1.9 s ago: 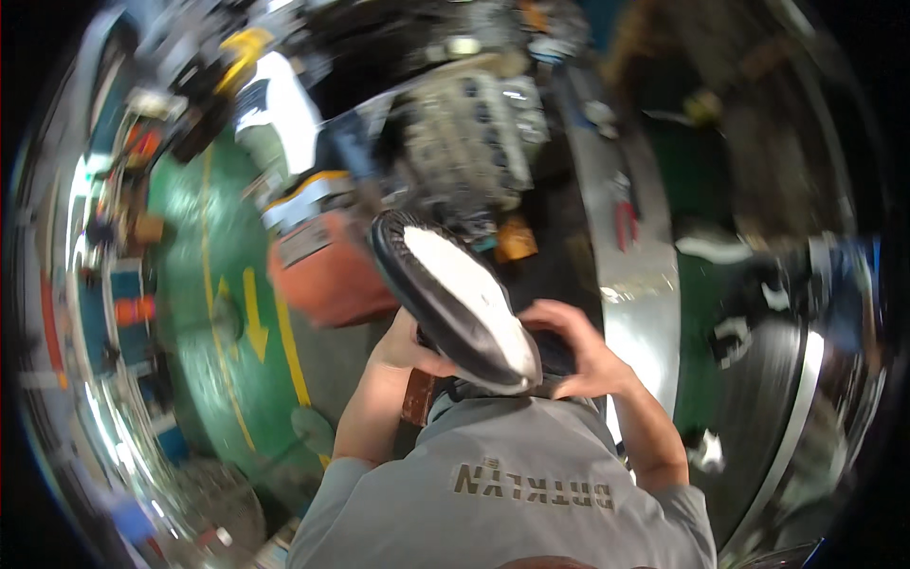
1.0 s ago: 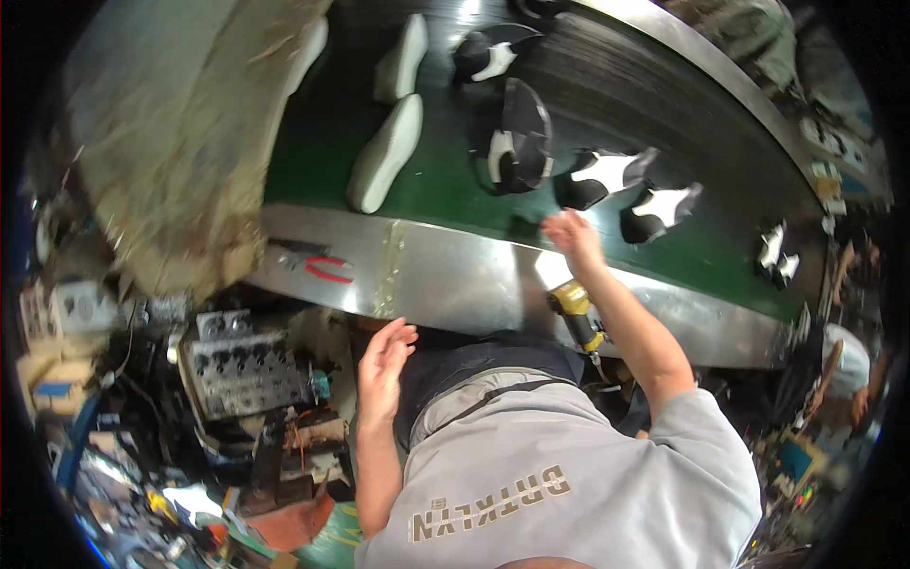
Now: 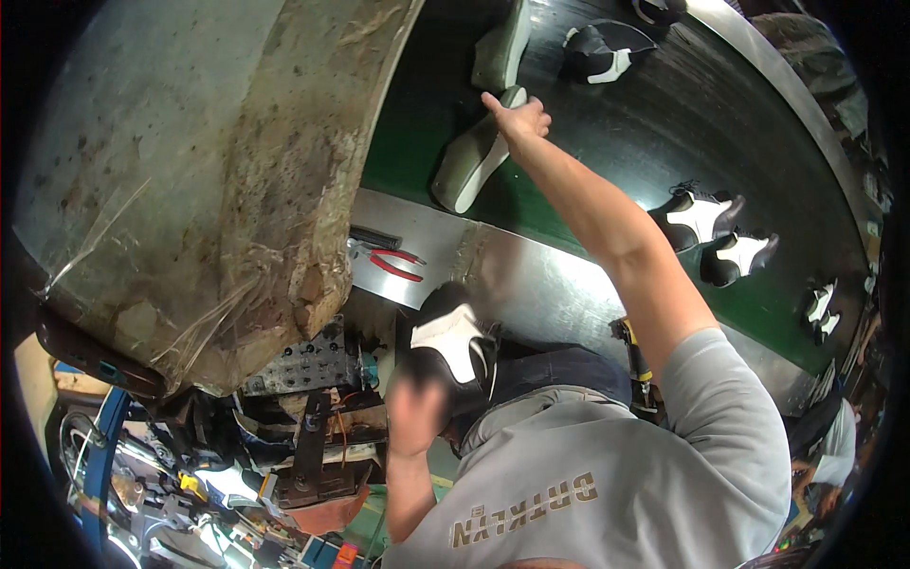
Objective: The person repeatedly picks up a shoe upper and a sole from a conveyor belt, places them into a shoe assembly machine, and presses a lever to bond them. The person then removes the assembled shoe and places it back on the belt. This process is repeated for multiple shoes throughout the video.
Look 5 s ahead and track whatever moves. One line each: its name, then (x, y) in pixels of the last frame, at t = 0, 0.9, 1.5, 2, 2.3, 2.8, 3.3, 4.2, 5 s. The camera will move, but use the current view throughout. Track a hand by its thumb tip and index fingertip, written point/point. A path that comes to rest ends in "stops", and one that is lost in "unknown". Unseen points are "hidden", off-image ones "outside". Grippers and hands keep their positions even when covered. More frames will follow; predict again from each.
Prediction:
black and white shoe upper: (449, 344) (536, 285) (521, 288) (526, 320) (485, 362) (341, 446) (267, 471) (227, 452) (226, 446)
green shoe last with white insole: (476, 154) (496, 351) (474, 368) (517, 414) (489, 461) (354, 534) (288, 531) (244, 490) (249, 484)
left hand: (436, 384)/(441, 359) (446, 339)/(463, 322) (430, 346)/(439, 336) (465, 379)/(484, 378) (420, 387)/(437, 386) (301, 482)/(318, 481) (252, 503)/(251, 491) (225, 470)/(222, 459) (232, 463)/(229, 454)
right hand: (487, 103)/(532, 107) (609, 230)/(589, 224) (621, 230)/(579, 220) (537, 236)/(524, 232) (430, 296)/(427, 300) (235, 427)/(245, 425) (220, 459)/(230, 465) (204, 436)/(209, 441) (216, 422)/(217, 428)

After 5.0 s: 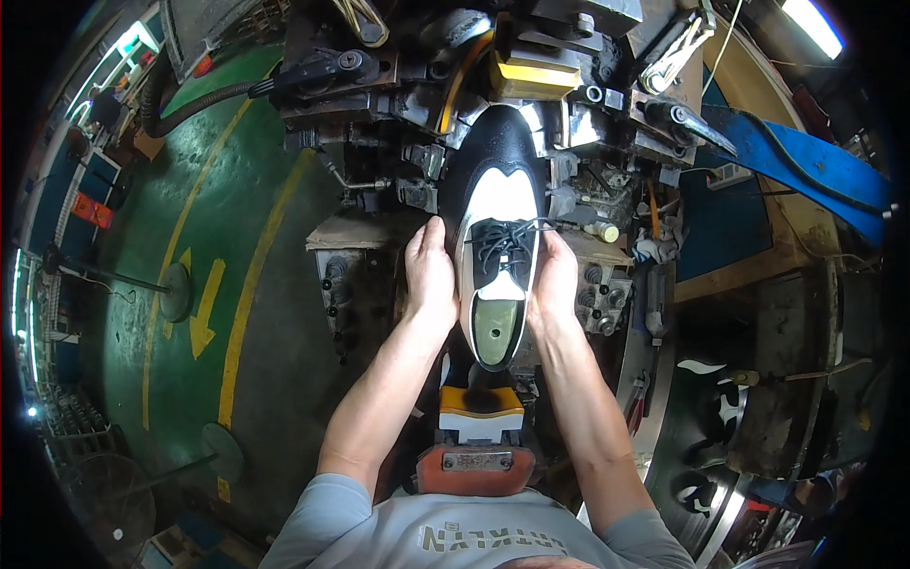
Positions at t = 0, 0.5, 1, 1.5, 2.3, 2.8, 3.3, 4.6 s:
black and white shoe on a last: hidden hidden hidden (407, 390) (410, 378) (411, 369) (349, 430) (653, 559)
black and white shoe upper: (498, 235) (496, 233) (500, 236) (497, 260) stops
left hand: (434, 217)/(452, 214) (438, 264)/(477, 274) (422, 270)/(451, 263) (334, 327)/(324, 320) (432, 373)/(413, 350) (418, 370)/(411, 360) (342, 423)/(361, 414) (586, 527)/(584, 519)
right hand: (541, 228)/(529, 223) (545, 225)/(506, 225) (549, 243)/(519, 232) (576, 332)/(563, 325) (606, 406)/(595, 388) (545, 442)/(558, 404) (611, 422)/(608, 409) (587, 523)/(582, 516)

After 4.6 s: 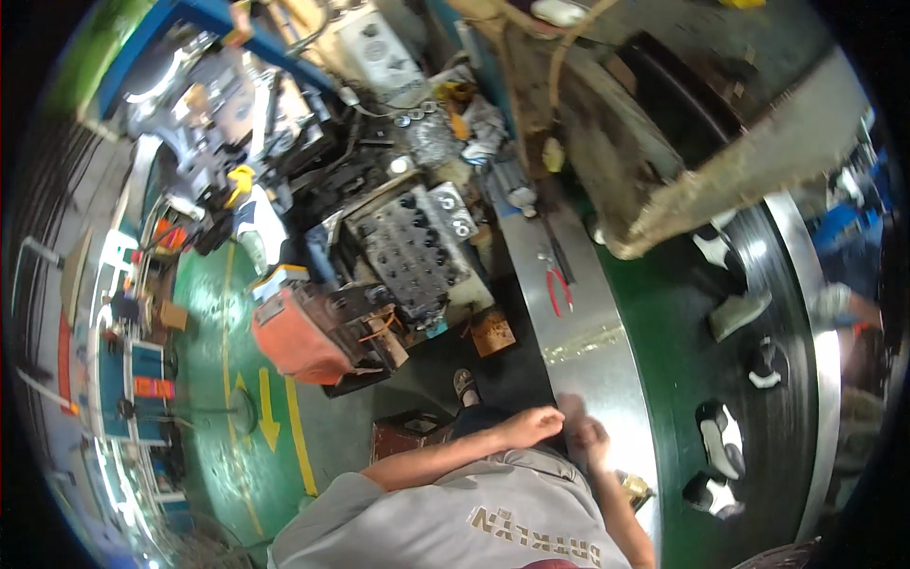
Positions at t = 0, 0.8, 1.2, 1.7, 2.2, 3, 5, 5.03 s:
black and white shoe upper: (768, 363) (768, 363) (768, 363) (768, 363) (768, 363) (768, 363) (784, 385) (783, 389)
left hand: (558, 427)/(562, 420) (491, 431)/(500, 428) (477, 432)/(485, 431) (484, 426)/(489, 424) (490, 441)/(491, 442) (510, 442)/(509, 444) (616, 395)/(619, 390) (624, 396)/(627, 391)
right hand: (583, 428)/(580, 422) (505, 422)/(501, 418) (487, 426)/(488, 422) (502, 427)/(502, 414) (494, 430)/(495, 425) (521, 433)/(519, 431) (763, 391)/(774, 386) (761, 392)/(770, 388)

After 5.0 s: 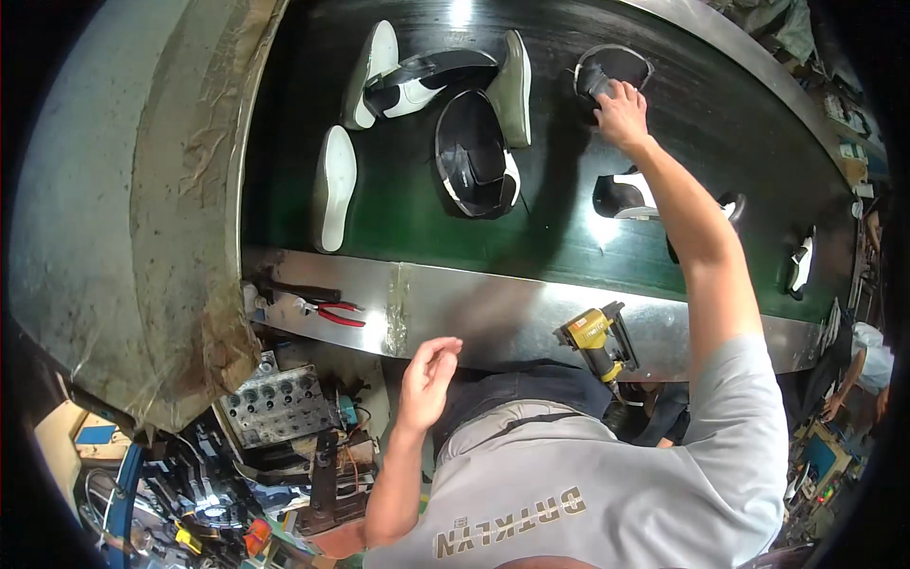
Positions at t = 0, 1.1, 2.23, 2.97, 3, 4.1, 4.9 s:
black and white shoe upper: (611, 75) (367, 394) (476, 372) (424, 457) (417, 460) (261, 568) (237, 532)
green shoe last with white insole: (512, 88) (544, 177) (449, 398) (470, 482) (464, 485) outside (260, 543)
left hand: (453, 357)/(454, 343) (390, 439)/(387, 418) (419, 371)/(434, 351) (429, 422)/(455, 408) (420, 419)/(446, 407) (271, 553)/(267, 544) (241, 527)/(237, 519)
right hand: (593, 108)/(597, 92) (542, 192)/(568, 174) (568, 251)/(542, 243) (434, 306)/(430, 304) (423, 313)/(419, 311) (239, 518)/(247, 522) (219, 493)/(224, 498)

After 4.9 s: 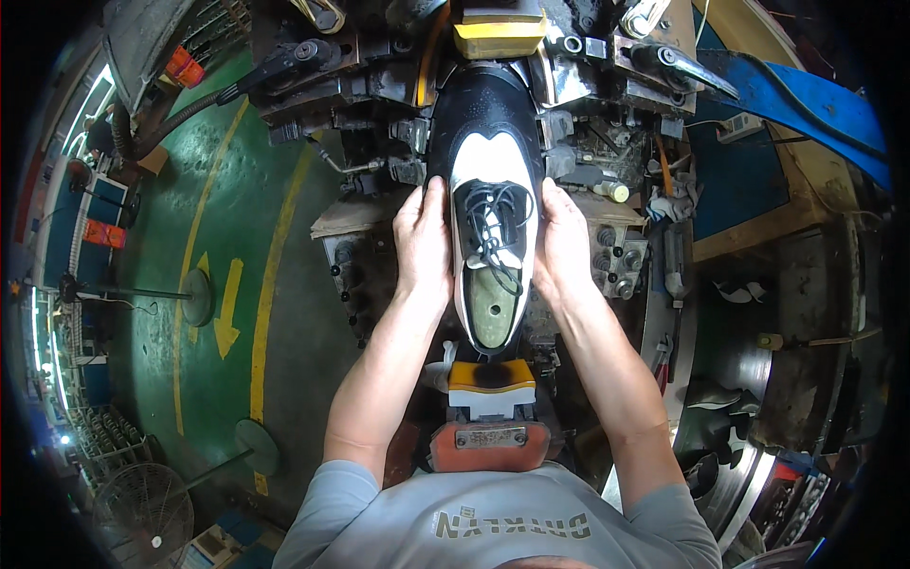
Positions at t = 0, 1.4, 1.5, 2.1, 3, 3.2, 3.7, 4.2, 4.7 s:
black and white shoe upper: hidden hidden hidden hidden hidden hidden (426, 343) (366, 402) (561, 463)
black and white shoe upper: (489, 209) (489, 203) (491, 203) (486, 197) (487, 229) stops
left hand: (432, 176)/(455, 175) (434, 179)/(457, 179) (433, 188)/(453, 184) (431, 179)/(478, 184) (461, 338)/(457, 321) (489, 372)/(487, 353) (437, 349)/(428, 333) (344, 395)/(357, 382) (537, 433)/(547, 430)
right hand: (549, 179)/(532, 183) (543, 181)/(529, 180) (544, 188)/(535, 185) (538, 176)/(508, 180) (608, 314)/(606, 311) (620, 320)/(615, 315) (612, 361)/(605, 354) (592, 384)/(588, 377) (571, 501)/(587, 463)

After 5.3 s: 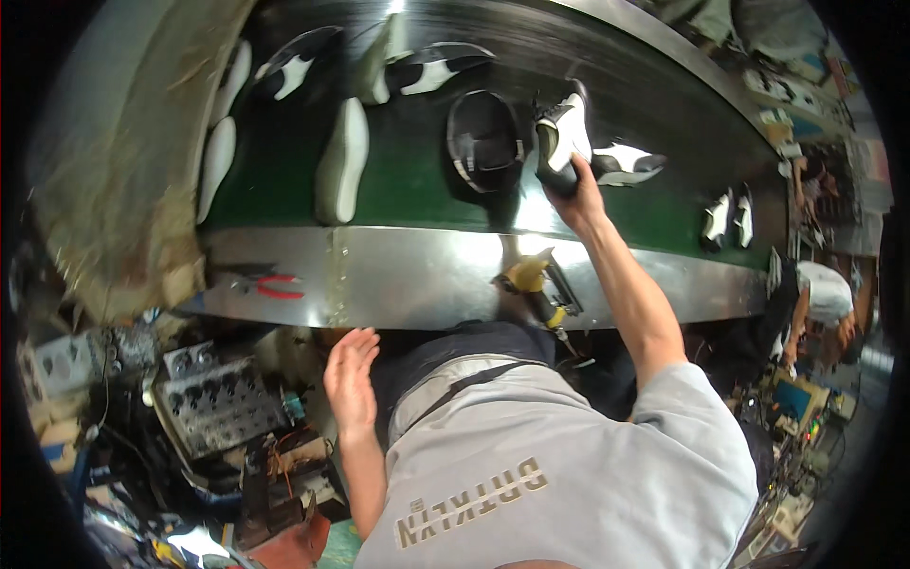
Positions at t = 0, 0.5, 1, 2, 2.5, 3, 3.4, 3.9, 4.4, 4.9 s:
black and white shoe upper: (485, 141) (472, 143) (333, 291) (404, 257) (401, 268) (390, 275) (384, 335) (285, 449) (234, 528) (199, 519)
green shoe last with white insole: (341, 161) (341, 161) (341, 161) (378, 319) (378, 341) (396, 348) (441, 397) (385, 481) (320, 531) (245, 500)
left hand: (347, 347)/(358, 331) (358, 305)/(367, 290) (336, 344)/(332, 322) (331, 322)/(343, 310) (333, 325)/(342, 306) (336, 345)/(348, 330) (335, 344)/(361, 343) (262, 470)/(284, 472) (236, 558)/(228, 539) (205, 549)/(200, 537)
right hand: (574, 157)/(560, 157) (497, 178)/(493, 182) (379, 153)/(385, 165) (464, 162)/(453, 161) (467, 158)/(432, 168) (420, 166)/(408, 170) (345, 230)/(344, 240) (189, 385)/(211, 395) (174, 506)/(187, 514) (171, 510)/(178, 516)

